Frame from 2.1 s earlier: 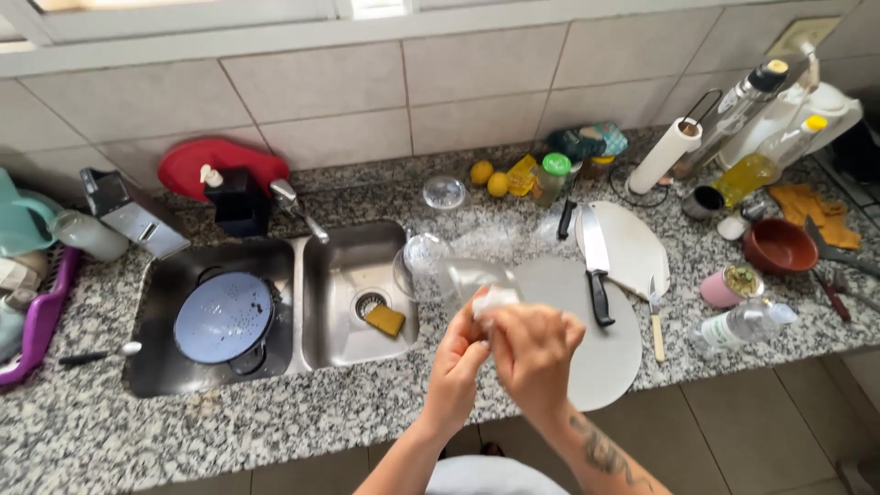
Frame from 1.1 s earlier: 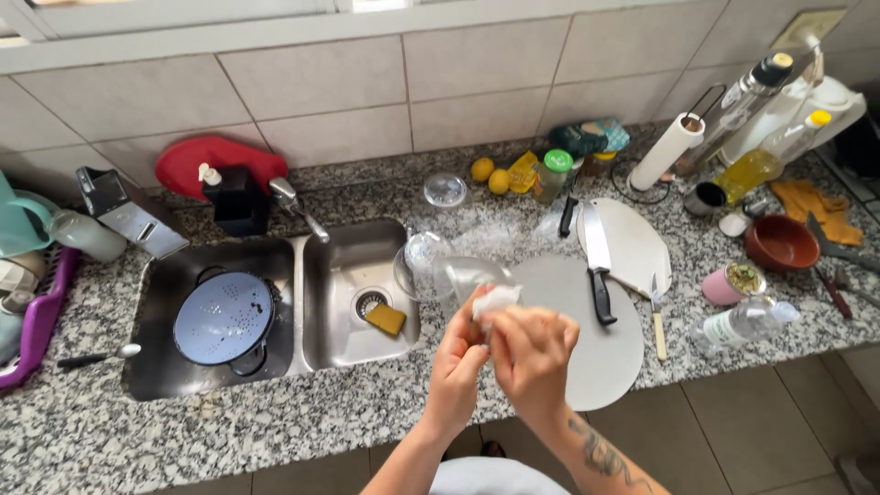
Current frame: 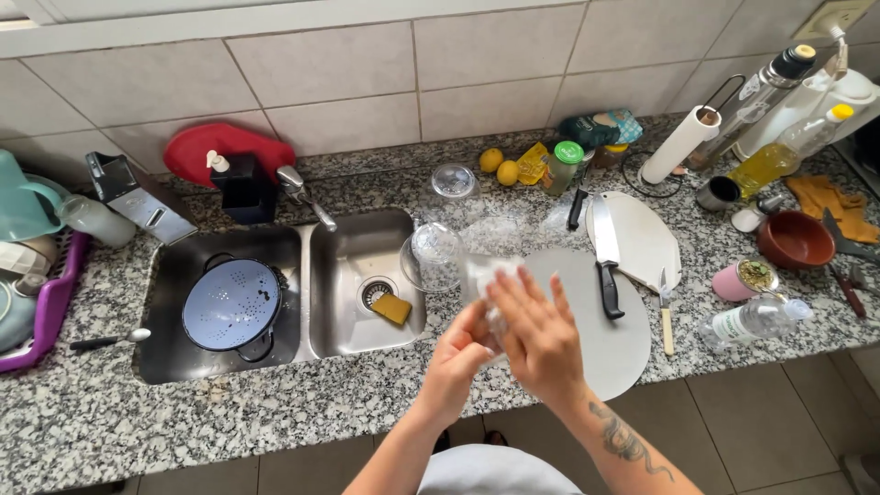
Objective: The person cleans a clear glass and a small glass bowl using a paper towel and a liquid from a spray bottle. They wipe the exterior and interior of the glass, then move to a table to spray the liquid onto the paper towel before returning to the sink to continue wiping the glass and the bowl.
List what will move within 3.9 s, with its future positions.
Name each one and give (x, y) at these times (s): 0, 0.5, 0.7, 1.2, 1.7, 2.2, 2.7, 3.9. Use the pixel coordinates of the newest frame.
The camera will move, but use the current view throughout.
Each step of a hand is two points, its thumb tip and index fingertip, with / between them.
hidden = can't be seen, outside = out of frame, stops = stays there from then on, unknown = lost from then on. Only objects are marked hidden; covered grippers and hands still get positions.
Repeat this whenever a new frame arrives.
clear plastic bowl: (491, 292) (506, 290) (478, 284) (471, 284) (477, 291) (485, 289) (511, 308) (512, 295)
crumpled paper towel: (495, 279) (498, 291) (498, 301) (501, 324) (594, 347) (598, 336) (499, 278) (502, 298)
left hand: (493, 351)/(497, 288) (503, 362)/(516, 295) (481, 351)/(481, 281) (471, 346)/(467, 273) (468, 308)/(469, 283) (468, 320)/(480, 289) (506, 371)/(506, 296) (481, 364)/(484, 295)
right hand: (503, 319)/(492, 286) (504, 283)/(487, 258) (496, 344)/(486, 314) (517, 357)/(488, 338) (621, 337)/(604, 325) (627, 334)/(616, 316) (521, 264)/(489, 256) (501, 356)/(480, 320)

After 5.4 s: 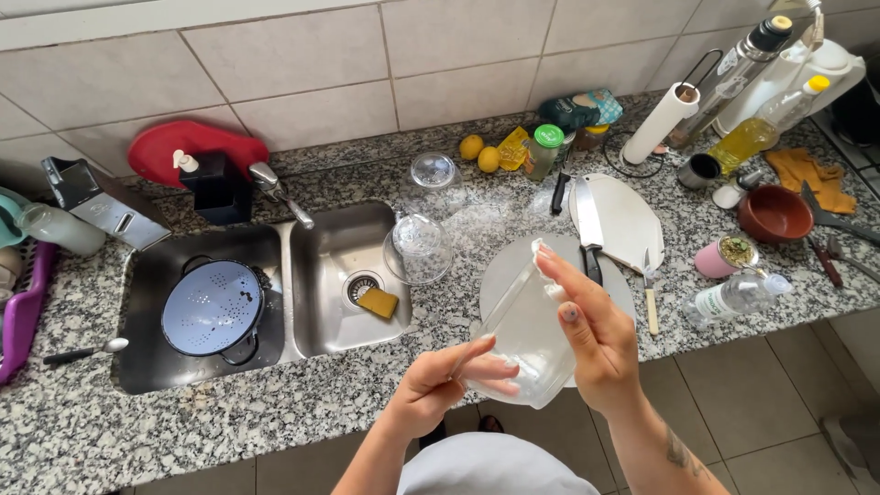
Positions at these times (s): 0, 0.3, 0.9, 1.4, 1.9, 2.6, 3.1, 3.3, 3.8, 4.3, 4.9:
clear plastic bowl: (529, 338) (526, 345) (510, 327) (499, 313) (481, 314) (468, 319) (493, 307) stops
crumpled paper towel: (546, 269) (537, 269) (521, 273) (479, 309) (499, 328) (566, 376) (641, 393) (645, 377) (628, 318) (630, 301) (630, 301)
left hand: (463, 384)/(491, 341) (462, 387)/(487, 334) (458, 384)/(469, 317) (474, 366)/(501, 341) (488, 374)/(522, 358) (468, 361)/(514, 335) (522, 342)/(549, 305) (610, 340)/(624, 307) (666, 309)/(653, 288) (522, 477)/(506, 485) (564, 359)/(562, 345)
right hand: (567, 308)/(545, 265) (553, 374)/(526, 296) (566, 293)/(513, 267) (515, 292)/(466, 299) (533, 298)/(478, 314) (604, 358)/(574, 357) (687, 382)/(657, 363) (682, 360)/(664, 343) (681, 321)/(681, 296) (674, 370)/(660, 365) (726, 338)/(705, 335)

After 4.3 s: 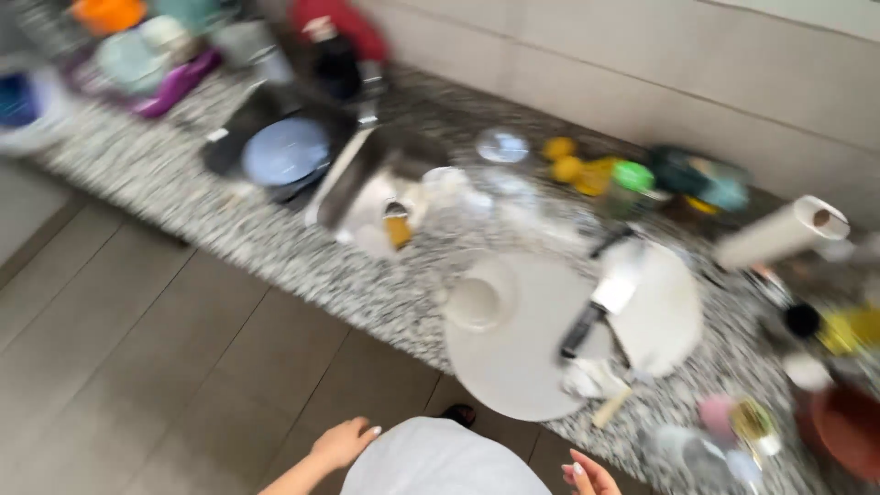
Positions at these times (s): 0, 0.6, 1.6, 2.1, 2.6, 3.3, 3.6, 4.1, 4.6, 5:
clear plastic bowl: (474, 294) (474, 294) (474, 294) (474, 294) (474, 294) (476, 288) (444, 317) (330, 339) (181, 445) (39, 491)
large white paper towel sheet: hidden hidden hidden (723, 212) (644, 210) (720, 349) (455, 279) (307, 295) (104, 439) outside
paper towel roll: (781, 234) (781, 234) (769, 228) (783, 240) (801, 235) (756, 240) (756, 240) hidden hidden hidden
left hand: (378, 427)/(368, 426) (459, 355)/(471, 346) (745, 237)/(755, 231) (680, 189)/(701, 184) (597, 211)/(603, 204) (491, 334)/(498, 306) (432, 352)/(468, 297) (312, 427)/(321, 333) outside/(85, 450) outside
right hand: (578, 465)/(573, 453) (546, 406)/(532, 391) (825, 205)/(838, 208) (855, 217)/(858, 210) (839, 207)/(843, 200) (741, 351)/(762, 355) (424, 344)/(441, 297) (322, 343)/(300, 300) (97, 443)/(116, 405) outside

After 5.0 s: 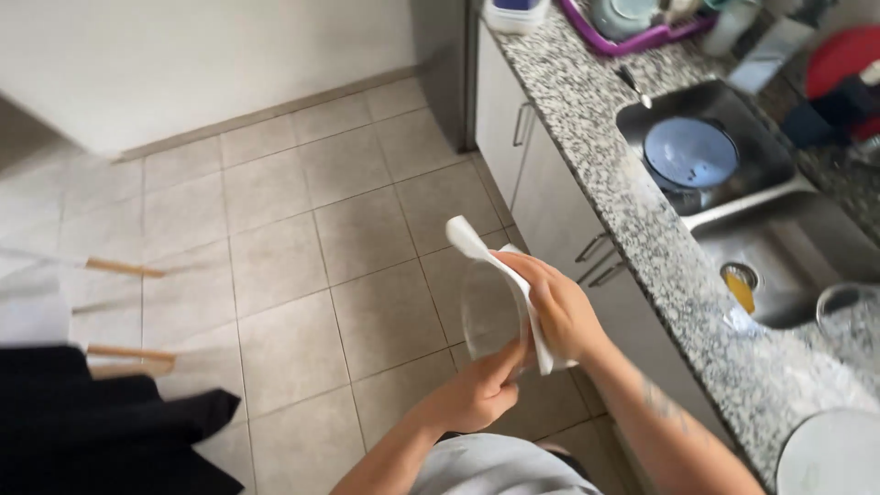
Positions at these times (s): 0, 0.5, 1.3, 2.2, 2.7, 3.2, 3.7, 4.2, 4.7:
clear plastic bowl: (498, 313) (474, 240) (588, 71) (556, 115) (555, 102) (574, 86) (563, 92) (563, 88) (565, 78)
large white paper towel sheet: (509, 282) (475, 180) (619, 18) (587, 98) (604, 24) (626, 10) (582, 72) (580, 69) (585, 62)
left hand: (505, 389)/(549, 338) (433, 193)/(489, 199) (576, 61)/(608, 42) (520, 75)/(551, 74) (543, 70)/(584, 67) (545, 58)/(606, 33) outside/(591, 38) outside/(578, 18) outside
right hand: (533, 272)/(492, 259) (447, 236)/(457, 189) (637, 1)/(620, 19) (613, 92)/(595, 92) (567, 37)/(589, 20) (610, 15)/(623, 9) (611, 49)/(602, 67) (617, 53)/(610, 82) (625, 56)/(609, 81)

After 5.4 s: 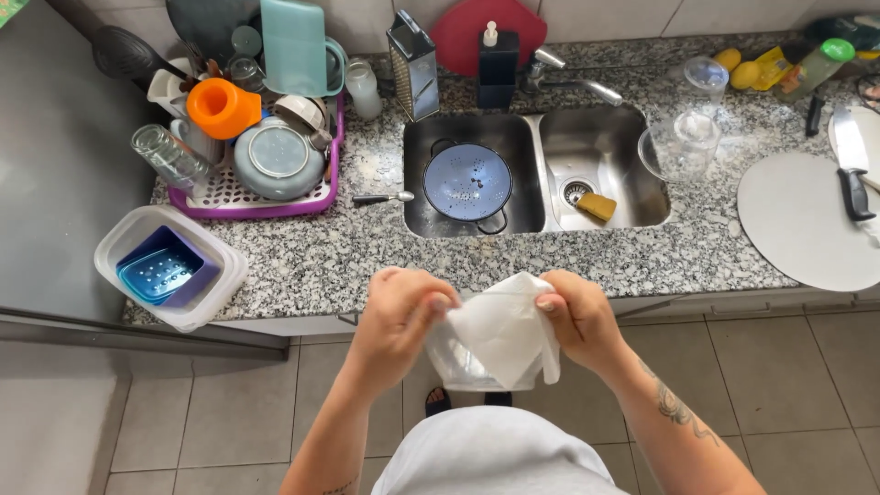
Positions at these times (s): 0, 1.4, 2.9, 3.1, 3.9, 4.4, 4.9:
clear plastic bowl: (487, 340) (476, 336) (486, 316) (496, 319) (476, 276) (509, 255) (507, 262)
large white paper towel sheet: (509, 327) (496, 314) (523, 309) (525, 306) (593, 223) (528, 176) (497, 228)
left hand: (444, 298)/(457, 309) (414, 286)/(435, 308) (390, 243)/(419, 285) (429, 248)/(449, 289) (402, 249)/(425, 286) (504, 315)/(522, 282) (469, 297)/(479, 270)
right hand: (539, 297)/(542, 309) (543, 285)/(525, 294) (581, 279)/(539, 299) (579, 270)/(554, 296) (659, 228)/(620, 225) (546, 212)/(511, 219) (516, 295)/(507, 263)

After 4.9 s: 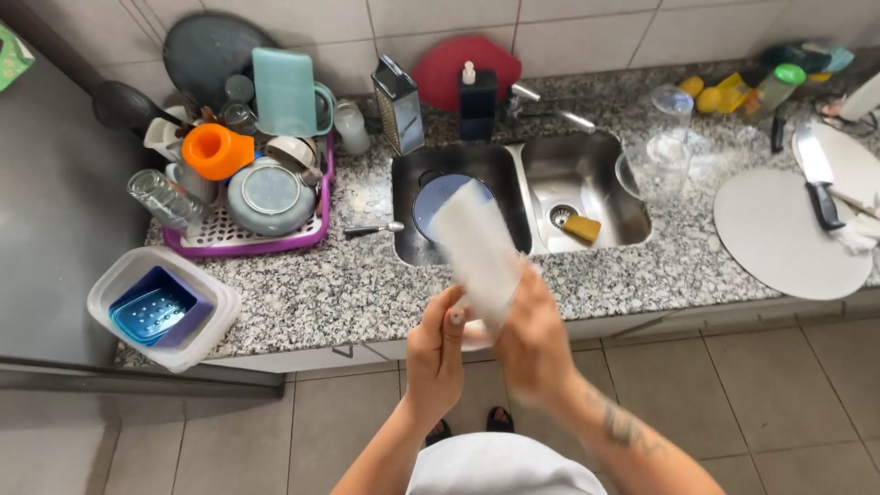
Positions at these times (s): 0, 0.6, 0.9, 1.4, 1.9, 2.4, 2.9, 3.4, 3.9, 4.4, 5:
clear plastic bowl: (488, 282) (485, 279) (454, 273) (496, 307) (500, 292) (497, 295) (507, 296) (547, 288) (731, 291) outside outside
large white paper towel sheet: (477, 250) (464, 297) (508, 272) (535, 279) (622, 250) (495, 296) (522, 293) (543, 314) (662, 315) (805, 283) outside
left hand: (454, 317)/(462, 291) (522, 367)/(533, 336) (501, 329)/(502, 301) (519, 359)/(505, 311) (446, 286)/(448, 241) (466, 302)/(460, 252) (483, 310)/(476, 259) (530, 317)/(522, 254) (703, 303)/(697, 252) outside outside
right hand: (499, 313)/(488, 282) (533, 250)/(497, 250) (535, 267)/(505, 264) (543, 292)/(541, 284) (609, 281)/(614, 279) (485, 355)/(489, 289) (492, 364)/(498, 285) (506, 397)/(519, 309) (642, 398)/(637, 315) (802, 361)/(828, 311) outside

